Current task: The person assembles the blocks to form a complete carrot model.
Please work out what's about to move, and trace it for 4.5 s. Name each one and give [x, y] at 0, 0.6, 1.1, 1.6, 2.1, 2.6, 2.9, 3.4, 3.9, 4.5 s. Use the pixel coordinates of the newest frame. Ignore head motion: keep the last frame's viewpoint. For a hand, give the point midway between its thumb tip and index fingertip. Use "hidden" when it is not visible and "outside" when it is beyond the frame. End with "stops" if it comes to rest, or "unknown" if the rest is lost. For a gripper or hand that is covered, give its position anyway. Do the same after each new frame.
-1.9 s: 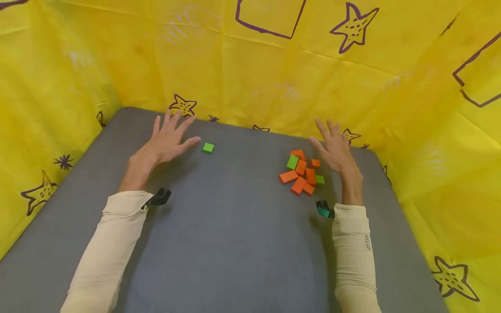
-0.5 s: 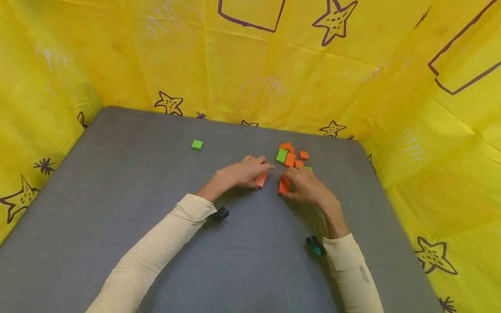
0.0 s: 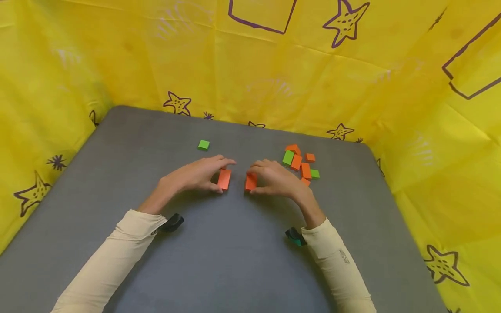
orange rectangular block: [224, 179] [225, 184] [224, 184] [224, 186] [232, 187] stops
orange rectangular block: [250, 182] [235, 184] [233, 184] [233, 186] [244, 183] stops
orange rectangular block: [306, 171] [306, 171] [306, 171] [306, 171] [306, 171] [306, 171] [306, 170] [309, 167] [268, 176] [244, 184]
left hand: [227, 178] [226, 182] [226, 182] [226, 179] [229, 199] stops
right hand: [247, 186] [227, 189] [223, 186] [226, 188] [277, 151] [304, 167] [304, 172] [305, 167] [264, 177] [235, 190]

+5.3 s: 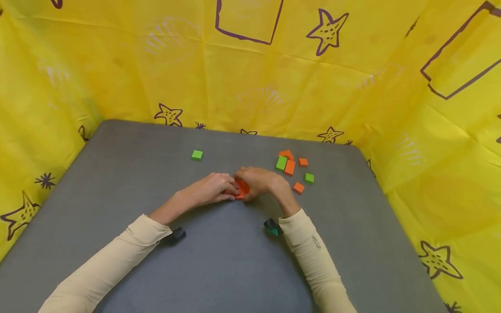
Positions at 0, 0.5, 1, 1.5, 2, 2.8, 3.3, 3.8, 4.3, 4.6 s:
small orange square block: [298, 188] [298, 188] [298, 188] [293, 188] [279, 186] [237, 203] stops
right hand: [235, 192] [236, 191] [291, 185] [293, 192] [280, 190] [236, 206] [237, 204] [235, 204] [269, 164] [296, 162]

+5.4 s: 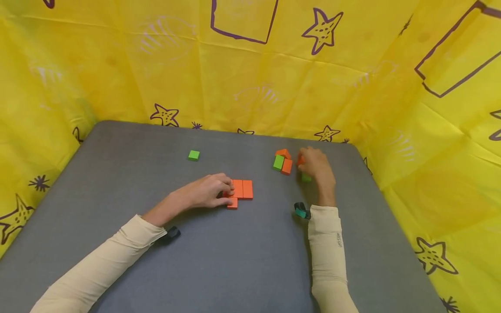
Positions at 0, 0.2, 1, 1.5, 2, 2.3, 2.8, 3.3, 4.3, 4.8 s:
small orange square block: [301, 160] [285, 165] [242, 203] stops
orange rectangular block: [287, 166] [287, 166] [287, 166] [287, 166] [286, 169] [286, 171] [285, 173] [249, 202] [233, 213] [234, 213]
right hand: [295, 163] [278, 171] [237, 205] [237, 203] [277, 179] [288, 183] [286, 178] [258, 203] [236, 216] [233, 216]

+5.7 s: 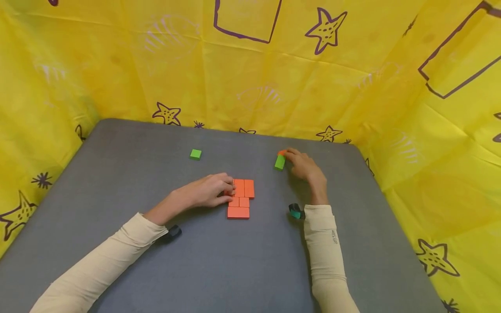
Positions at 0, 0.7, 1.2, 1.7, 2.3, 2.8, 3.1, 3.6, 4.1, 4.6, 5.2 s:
orange triangular block: [283, 153] [293, 167] [293, 173] [266, 186] [233, 220] [234, 220] [236, 220] stops
green rectangular block: [280, 162] [280, 162] [280, 162] [280, 162] [280, 162] [280, 162] [280, 162] [280, 162] [278, 161] [279, 167] [239, 170]
right hand: [287, 158] [292, 171] [293, 176] [268, 191] [235, 227] [236, 227] [238, 218] [257, 208] [269, 179] [281, 169] [239, 170]

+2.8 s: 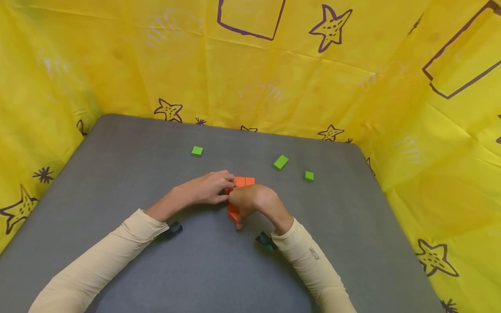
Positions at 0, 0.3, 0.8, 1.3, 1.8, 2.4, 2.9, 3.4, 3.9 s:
green rectangular block: [281, 162] [281, 162] [281, 162] [281, 160] [280, 166] [241, 168] [240, 173] stops
right hand: [237, 224] [240, 216] [258, 207] [270, 177] [283, 167] [241, 168] [239, 170] [239, 171] [278, 161]

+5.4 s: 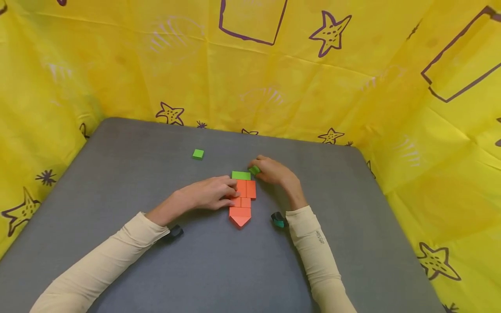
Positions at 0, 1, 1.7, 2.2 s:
left hand: [232, 204] [233, 205] [232, 205] [208, 155]
right hand: [249, 172] [254, 175] [251, 191] [251, 191]

